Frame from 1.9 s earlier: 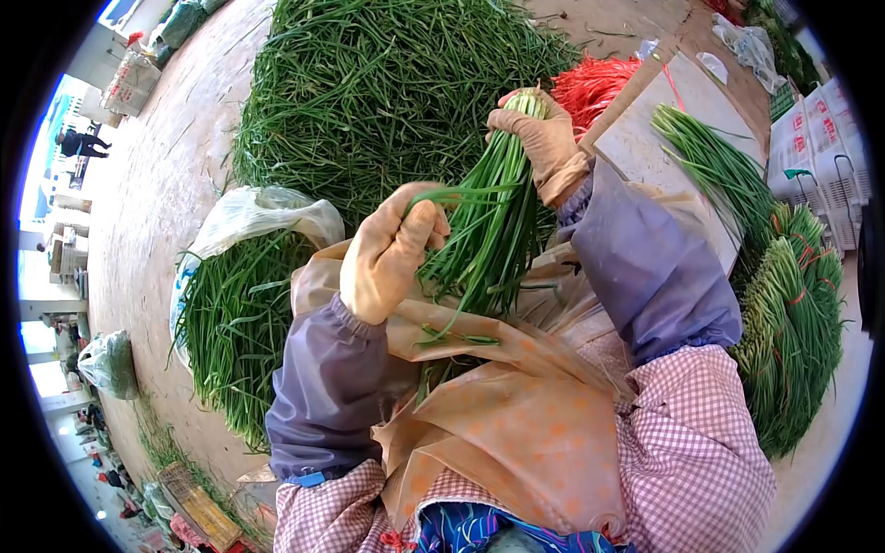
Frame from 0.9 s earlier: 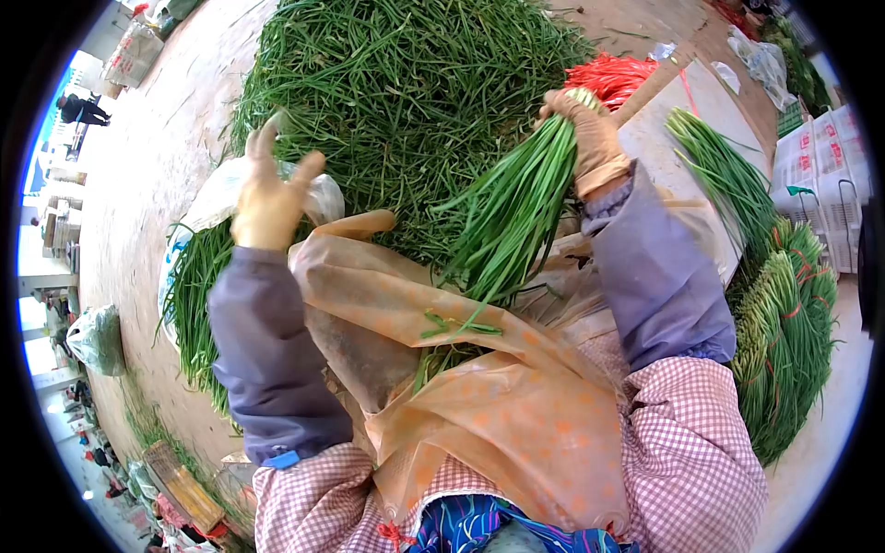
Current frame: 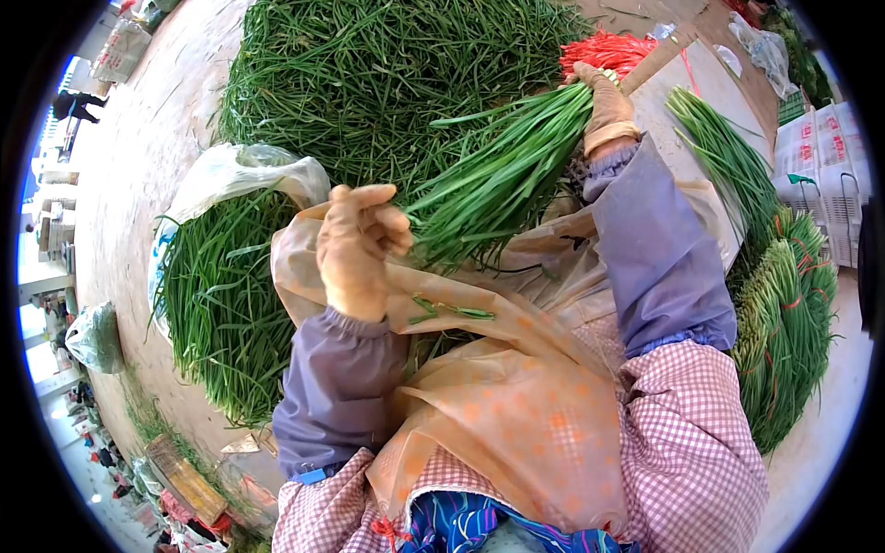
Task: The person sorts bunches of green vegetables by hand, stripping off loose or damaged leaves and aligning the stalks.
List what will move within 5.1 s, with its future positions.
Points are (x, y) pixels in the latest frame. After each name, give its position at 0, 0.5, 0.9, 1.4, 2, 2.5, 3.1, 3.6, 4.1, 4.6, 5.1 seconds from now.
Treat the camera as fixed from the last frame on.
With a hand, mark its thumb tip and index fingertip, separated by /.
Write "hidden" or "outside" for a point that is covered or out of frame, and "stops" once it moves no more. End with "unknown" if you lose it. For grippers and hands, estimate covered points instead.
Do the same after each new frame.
bunch of green chives: (514, 166) (509, 165) (511, 161) (515, 160) (515, 157) (518, 170) (404, 123) (394, 201) (407, 193) (422, 182) (483, 134)
left hand: (348, 189)/(385, 195) (475, 228)/(487, 249) (482, 245)/(486, 257) (487, 282)/(487, 294) (526, 222)/(505, 226) (506, 294)/(490, 304) (455, 135)/(408, 86) (281, 142)/(287, 104) (287, 141)/(283, 120) (273, 148)/(276, 140) (459, 70)/(428, 14)
right hand: (572, 64)/(576, 71) (582, 61)/(584, 71) (587, 59)/(587, 67) (592, 61)/(597, 68) (559, 62)/(564, 66) (551, 69)/(561, 70) (372, 101)/(397, 54) (605, 42)/(583, 45) (486, 255)/(515, 253) (660, 118)/(641, 115) (470, 219)/(522, 51)

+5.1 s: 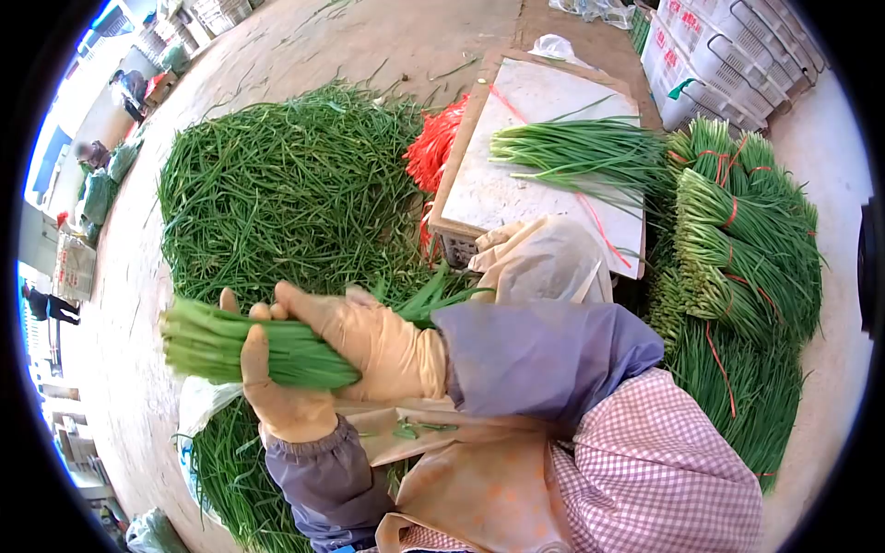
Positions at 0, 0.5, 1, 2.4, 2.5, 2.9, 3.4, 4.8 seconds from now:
bunch of green chives: (297, 353) (554, 70) (561, 161) hidden hidden hidden hidden hidden
left hand: (256, 336)/(235, 291) (436, 248)/(437, 226) (384, 378)/(384, 348) (283, 546)/(271, 545) (281, 545)/(271, 544) (276, 551)/(273, 551) (252, 547)/(244, 547) (266, 547)/(260, 545)
right hand: (328, 397)/(289, 285) (608, 115)/(565, 49) (612, 165)/(563, 127) (225, 527)/(225, 525) (219, 524)/(219, 523) (252, 535)/(239, 526) (248, 539)/(242, 530) (240, 543)/(235, 546)

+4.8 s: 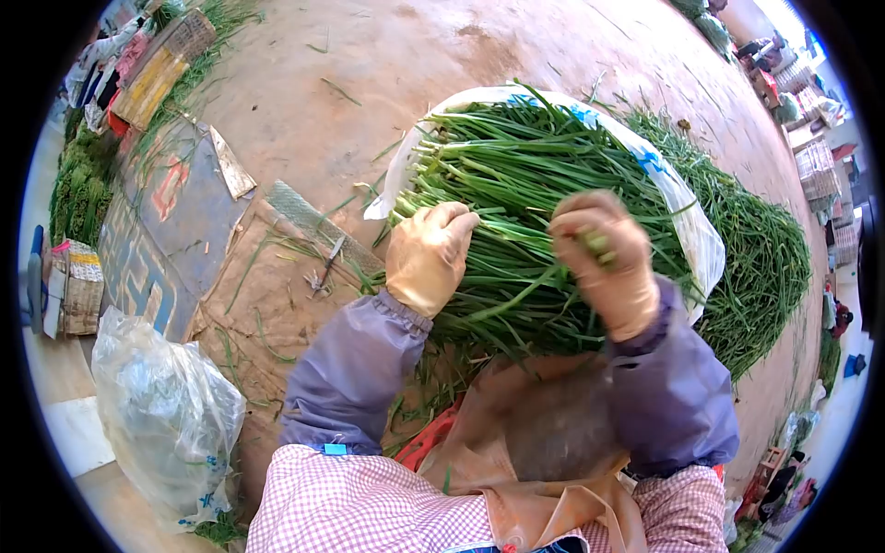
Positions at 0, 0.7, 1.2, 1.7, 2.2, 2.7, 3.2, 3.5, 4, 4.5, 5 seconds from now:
bunch of green chives: (597, 249) (483, 160) (476, 135) (563, 127) (463, 166) (470, 170) (604, 169) (542, 202) (529, 236) (549, 233) (618, 199)
left hand: (467, 233)/(474, 221) (461, 233)/(473, 216) (463, 228)/(471, 210) (460, 226)/(468, 211) (423, 173)/(423, 155) (418, 195)/(404, 161) (505, 219)/(487, 157) (480, 230)/(484, 216) (466, 239)/(480, 214) (493, 215)/(503, 156) (463, 212)/(456, 181)
right hand: (556, 243)/(556, 226) (463, 184)/(452, 162) (454, 155)/(454, 110) (530, 92)/(538, 69) (447, 186)/(449, 148) (471, 188)/(466, 151) (572, 167)/(589, 124) (518, 222)/(515, 171) (490, 252)/(481, 202) (494, 261)/(505, 152) (581, 196)/(595, 145)

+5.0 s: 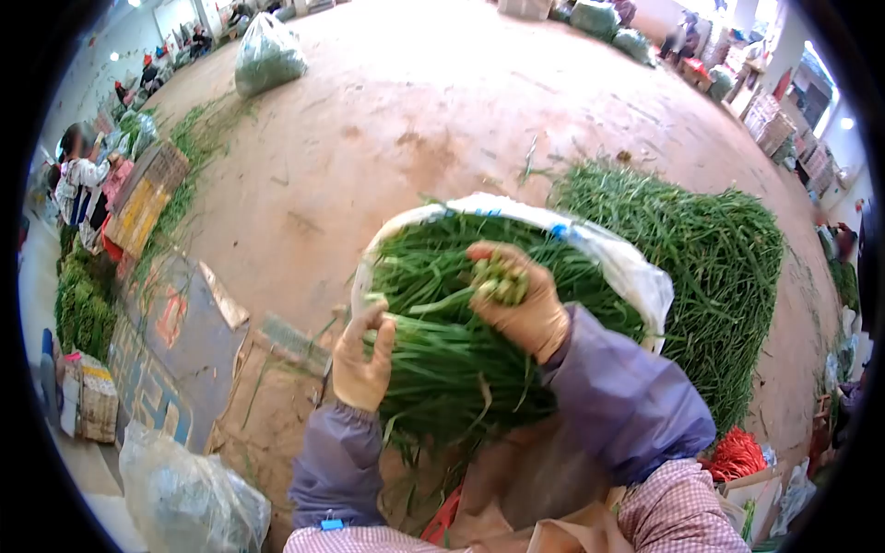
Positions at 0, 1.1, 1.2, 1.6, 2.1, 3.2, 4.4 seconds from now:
bunch of green chives: (505, 288) (749, 368) (734, 425) (686, 505) (680, 487) (660, 430) (751, 323)
left hand: (393, 329)/(385, 307) (800, 405)/(823, 260) unknown
right hand: (473, 296)/(473, 252) (843, 330)/(845, 315) (833, 355)/(835, 334) (735, 438)/(738, 429) (727, 447)/(711, 436) (684, 414)/(664, 406) (737, 348)/(733, 335)

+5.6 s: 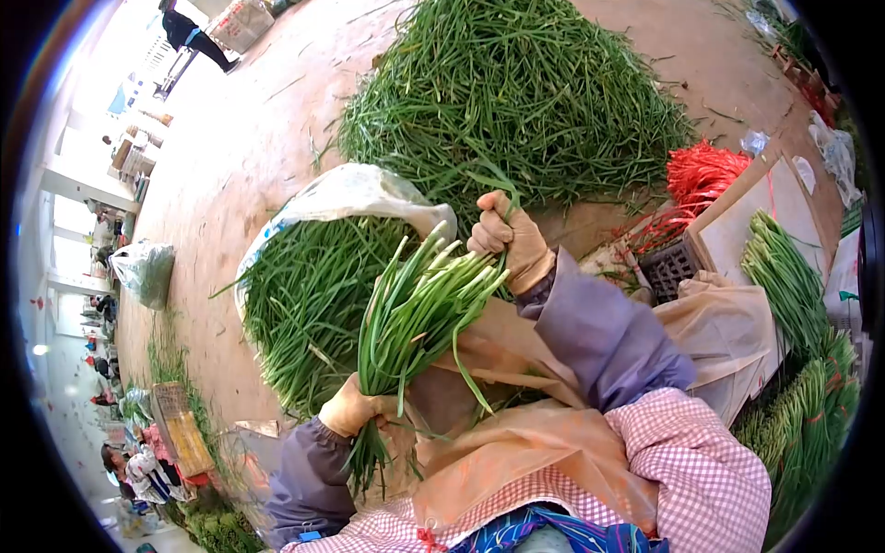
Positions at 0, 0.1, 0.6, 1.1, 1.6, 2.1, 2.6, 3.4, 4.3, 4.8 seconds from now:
bunch of green chives: (412, 321) (410, 325) (411, 340) (406, 348) (411, 357) (415, 355) (412, 352) (420, 350) (436, 356) (442, 362)
left hand: (403, 400)/(406, 390) (404, 406)/(407, 394) (415, 412)/(416, 401) (412, 422)/(416, 415) (415, 436)/(423, 421) (418, 433)/(427, 416) (414, 427)/(423, 410) (411, 433)/(427, 414) (425, 434)/(432, 419) (426, 437)/(435, 421)
right hand: (506, 191)/(481, 199) (489, 196)/(473, 215) (455, 312)/(451, 291) (506, 224)/(504, 183) (445, 289)/(446, 276) (433, 426)/(437, 425) (470, 382)/(425, 371) (521, 346)/(505, 332) (558, 208)/(561, 207) (463, 315)/(454, 298)

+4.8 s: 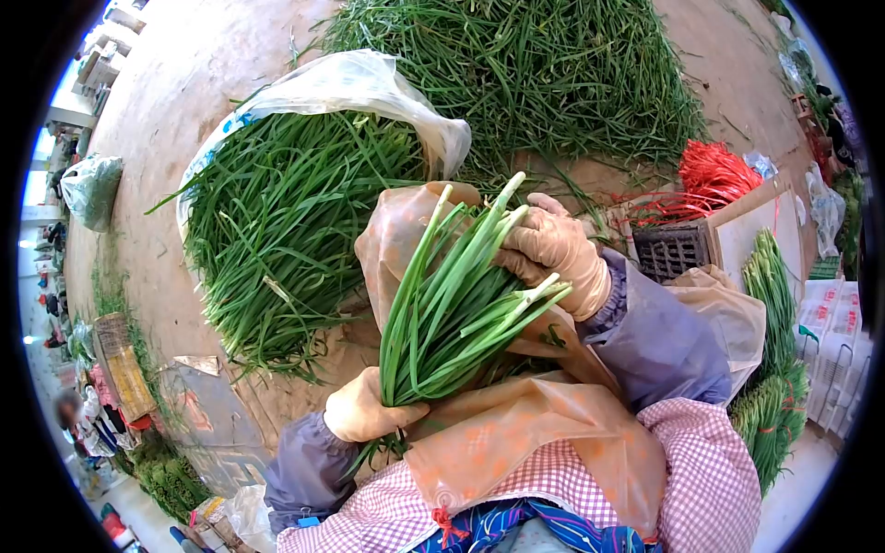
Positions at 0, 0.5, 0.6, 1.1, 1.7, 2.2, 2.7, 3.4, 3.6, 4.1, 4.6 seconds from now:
bunch of green chives: (445, 315) (458, 311) (457, 311) (453, 317) (458, 314) (462, 313) (455, 307) (451, 302) (449, 306) (453, 306) (462, 303)
left hand: (423, 411)/(431, 389) (425, 412)/(432, 390) (424, 411)/(432, 389) (423, 412)/(431, 389) (427, 413)/(431, 390) (432, 407)/(432, 395) (434, 410)/(432, 391) (436, 413)/(438, 380) (435, 414)/(434, 390) (442, 414)/(441, 387) (444, 406)/(439, 384)
right hand: (497, 262)/(489, 239) (588, 209)/(577, 183) (566, 225)/(552, 224) (528, 238)/(527, 219) (562, 252)/(560, 228) (602, 214)/(585, 231) (616, 243)/(602, 254) (549, 301)/(532, 289) (529, 307)/(518, 284) (540, 301)/(532, 281) (534, 280)/(535, 269)

